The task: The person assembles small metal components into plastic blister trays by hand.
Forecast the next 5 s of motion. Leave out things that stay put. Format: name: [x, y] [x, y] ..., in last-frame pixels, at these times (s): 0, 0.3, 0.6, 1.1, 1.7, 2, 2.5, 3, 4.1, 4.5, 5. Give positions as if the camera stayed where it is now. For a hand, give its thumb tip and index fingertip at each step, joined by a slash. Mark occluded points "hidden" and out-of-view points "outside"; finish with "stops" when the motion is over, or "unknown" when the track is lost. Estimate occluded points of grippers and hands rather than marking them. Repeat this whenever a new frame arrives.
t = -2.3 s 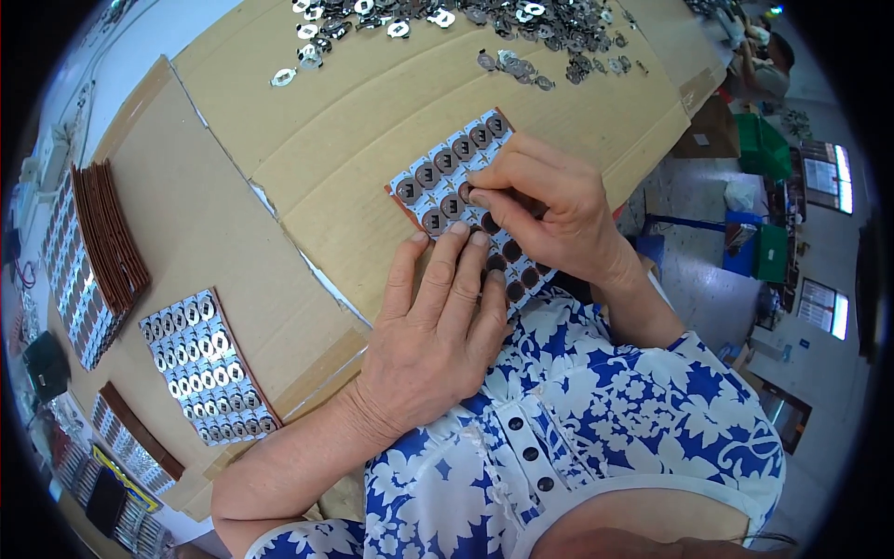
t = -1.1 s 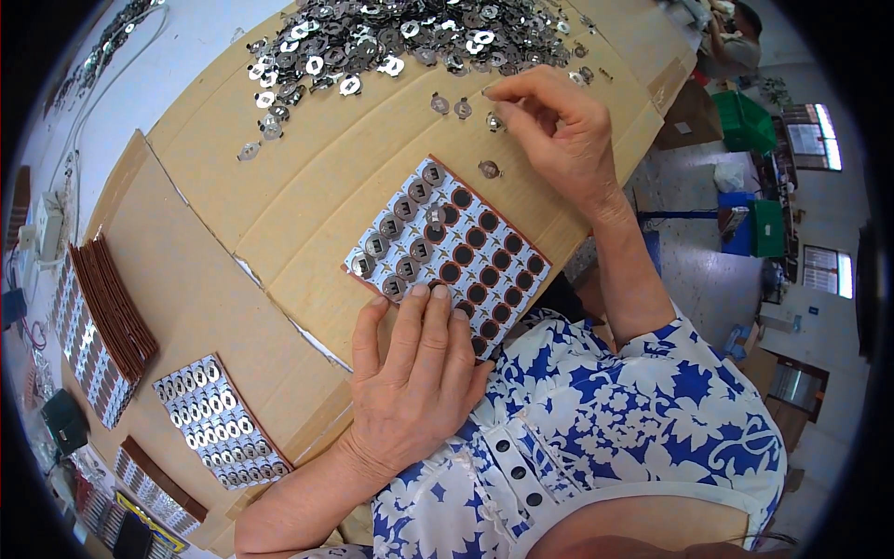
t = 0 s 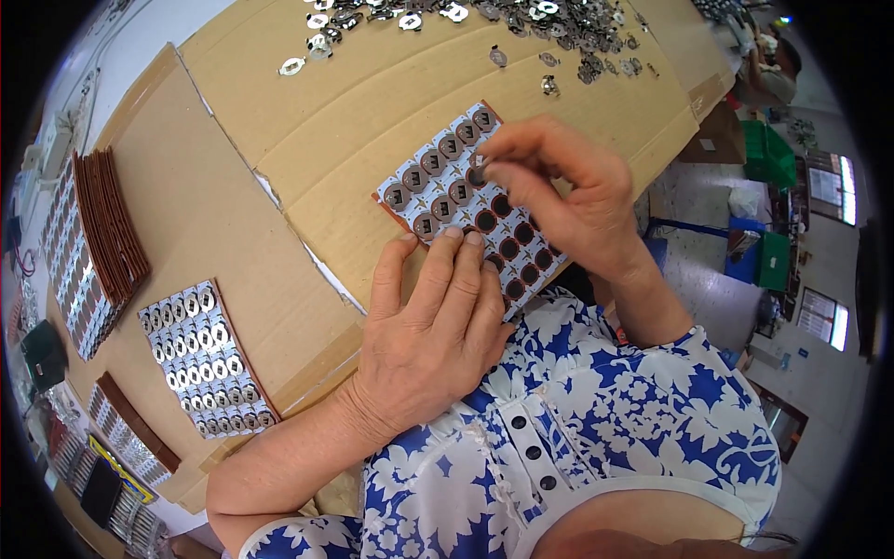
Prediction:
small oval metal plate: [476, 165] [544, 126] [480, 180] [478, 174] stops
small oval metal plate: hidden [522, 120] [522, 120] [522, 120] [530, 115] [494, 161] [493, 162] [498, 160] stops
small oval metal plate: hidden hidden hidden [540, 122] [540, 122] [540, 122] [540, 122] [540, 122] [510, 150] stops
right hand: [496, 165]/[497, 148] [561, 126]/[563, 115] [493, 172]/[486, 162] [493, 189]/[481, 166] [537, 122]/[529, 106] [510, 161]/[500, 147] [506, 167]/[496, 153] [515, 179]/[494, 154] [528, 152]/[523, 144] [513, 157]/[513, 143] [512, 156]/[517, 144]

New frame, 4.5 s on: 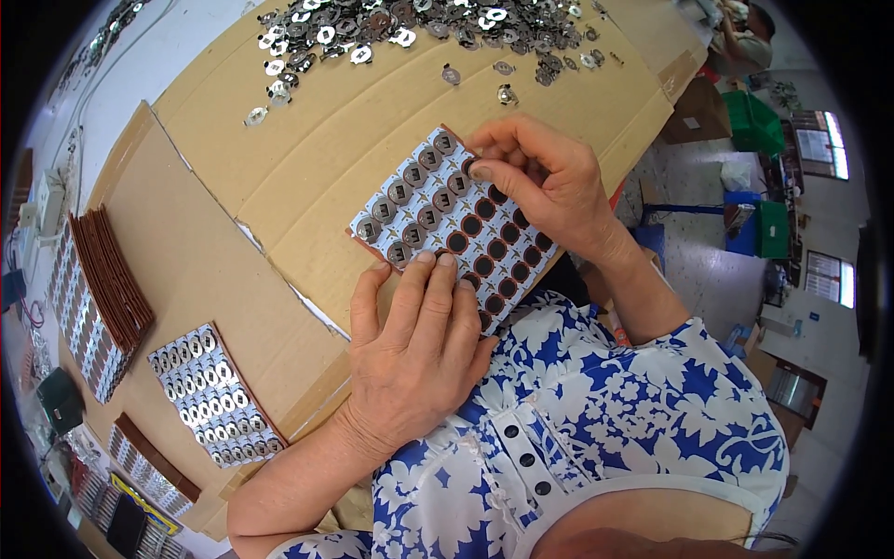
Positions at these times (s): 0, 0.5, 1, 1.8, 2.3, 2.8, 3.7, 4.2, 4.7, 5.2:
small oval metal plate: hidden hidden hidden [540, 130] [544, 136] [418, 264] stops
small oval metal plate: hidden hidden hidden [531, 113] [531, 113] [531, 113] [531, 113] [534, 120] [440, 239] [439, 241]
left hand: [480, 343]/[462, 288] [483, 343]/[464, 289] [478, 339]/[462, 284] [473, 341]/[453, 285] [473, 337]/[457, 281] [470, 343]/[470, 310] [475, 355]/[476, 313] [470, 333]/[476, 300] stops
right hand: [477, 173]/[474, 161] [476, 173]/[478, 161] [513, 108]/[510, 86] [565, 130]/[563, 117] [550, 144]/[540, 131] [433, 252]/[416, 245] [457, 260]/[424, 251] [542, 127]/[526, 113] [452, 237]/[445, 230] [454, 234]/[441, 224]

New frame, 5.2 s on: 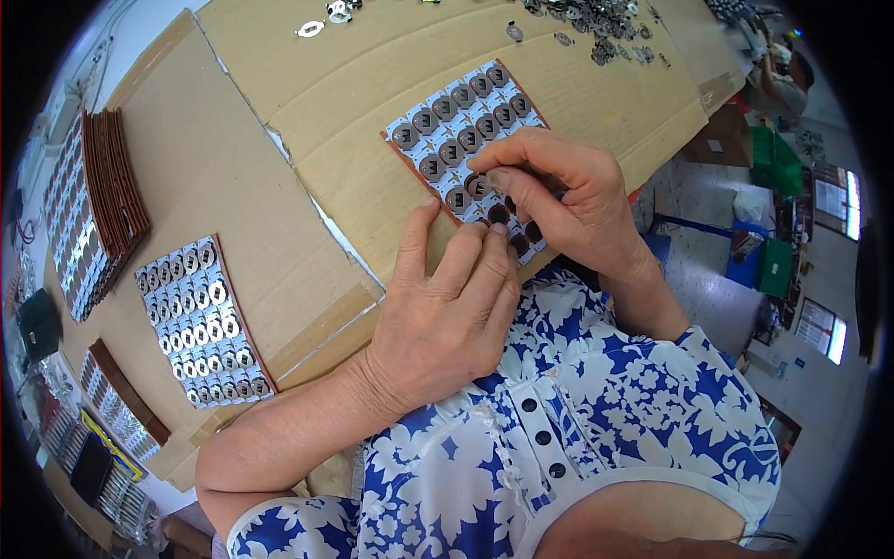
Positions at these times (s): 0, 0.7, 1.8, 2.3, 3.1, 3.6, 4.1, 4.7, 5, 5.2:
small oval metal plate: [514, 32] [514, 32] [514, 32] [514, 32] [514, 32] [512, 122] [482, 164] stops
left hand: [497, 301]/[501, 259] [494, 300]/[498, 262] [497, 300]/[500, 267] [498, 301]/[501, 265] [487, 292]/[496, 252] [482, 282]/[497, 247] [479, 282]/[496, 247] [482, 281]/[497, 249] [486, 294]/[498, 252] [483, 291]/[498, 248]
right hand: [494, 180]/[483, 167] [508, 184]/[490, 179] [489, 185]/[484, 175] [490, 186]/[493, 176] [507, 132]/[501, 123] [525, 109]/[519, 110] [497, 152]/[500, 148] [495, 163]/[486, 147] [496, 173]/[485, 156] [570, 54]/[573, 48]

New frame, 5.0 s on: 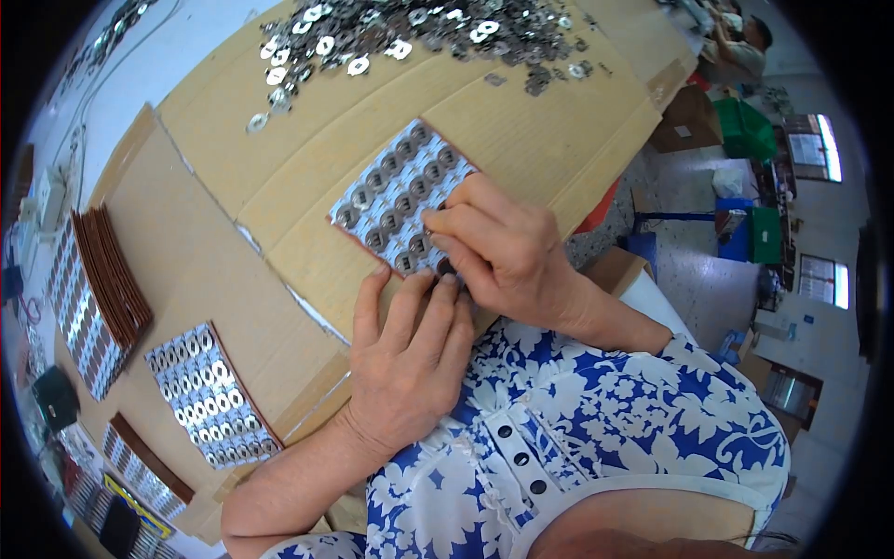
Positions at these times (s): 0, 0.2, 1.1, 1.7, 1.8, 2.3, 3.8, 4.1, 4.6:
small oval metal plate: [494, 80] [494, 80] [453, 207] [449, 214] [445, 212] [449, 221] stops
small oval metal plate: hidden hidden hidden hidden hidden hidden [474, 112] [472, 194] [463, 205]
left hand: [457, 341]/[461, 303] [454, 338]/[460, 299] [456, 331]/[461, 299] [456, 336]/[459, 300] [457, 335]/[459, 302] [474, 329]/[450, 253] [463, 332]/[442, 249] stops
right hand: [448, 229]/[435, 217] [503, 96]/[506, 88] [465, 203]/[451, 193] [462, 220]/[454, 204] [461, 225]/[452, 206] [526, 93]/[520, 75] [488, 126]/[497, 127] [488, 210]/[479, 202] [475, 203]/[468, 200]

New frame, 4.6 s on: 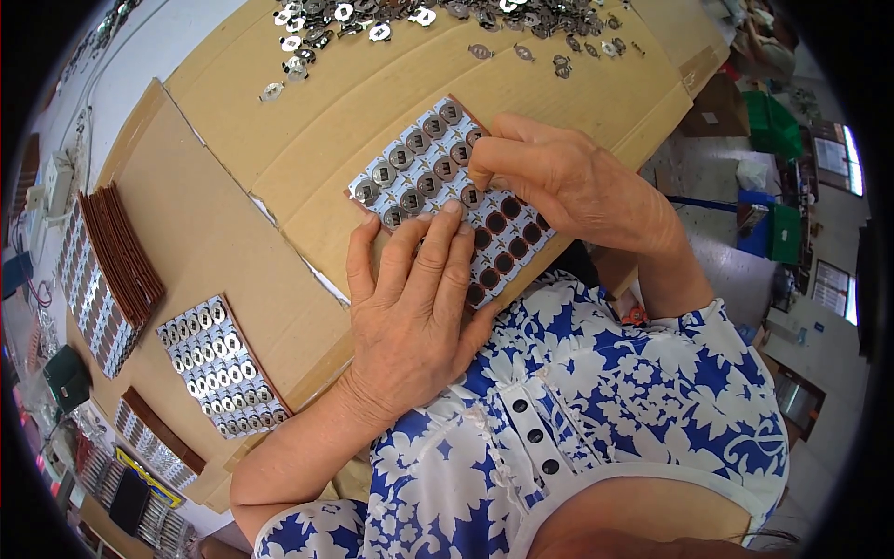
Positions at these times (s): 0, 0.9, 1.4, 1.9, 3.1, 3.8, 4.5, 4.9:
small oval metal plate: [479, 52] [479, 52] [485, 57] [501, 88] [513, 141] [481, 283] [522, 175] [527, 171]
right hand: [498, 179]/[491, 176] [510, 101]/[504, 83] [490, 58]/[488, 48] [521, 102]/[501, 72] [516, 151]/[501, 152] [486, 292]/[494, 289] [527, 185]/[525, 181] [529, 171]/[522, 166]

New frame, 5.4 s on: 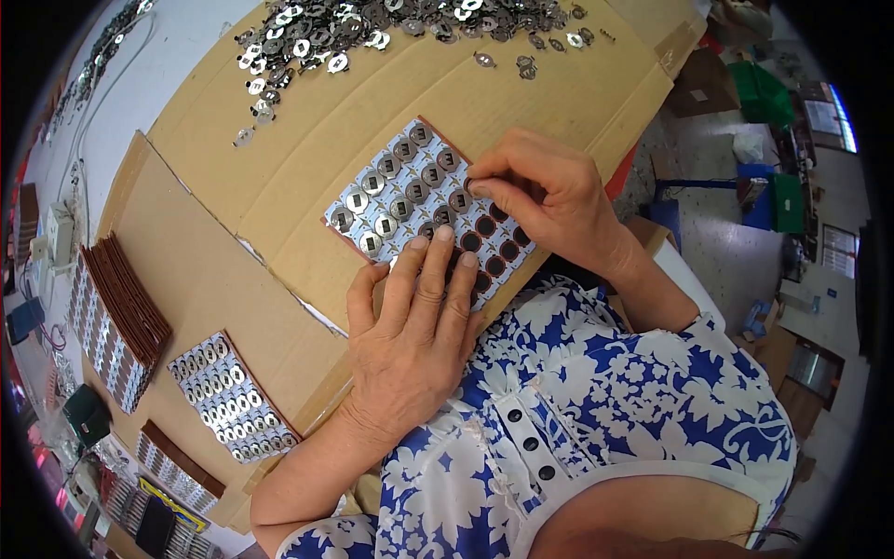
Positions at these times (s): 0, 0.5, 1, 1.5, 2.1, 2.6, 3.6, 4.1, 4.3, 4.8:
pale blue tray with round pockets: [430, 219] [430, 219] [396, 217] [393, 220] [418, 199] stops
small oval metal plate: [474, 186] [441, 163] stops
small oval metal plate: [483, 60] [481, 60] [447, 253] [438, 244] [409, 277] [406, 265] [415, 267] stops
small oval metal plate: hidden hidden hidden hidden hidden hidden [504, 110] [489, 132] [447, 234] [432, 238]
left hand: [467, 318]/[463, 256] [457, 303]/[435, 238] [377, 289]/[374, 231] [363, 276]/[387, 226] [368, 271]/[391, 218] [371, 270]/[385, 222] [377, 269]/[389, 224] [377, 270]/[388, 225] [376, 266]/[396, 217] [377, 264]/[398, 218]
right hand: [483, 184]/[478, 171] [501, 85]/[492, 66] [463, 243]/[444, 235] [447, 238]/[435, 227] [425, 264]/[413, 263] [425, 264]/[408, 259] [517, 110]/[503, 97] [506, 127]/[489, 116] [458, 231]/[441, 223] [449, 241]/[440, 231]

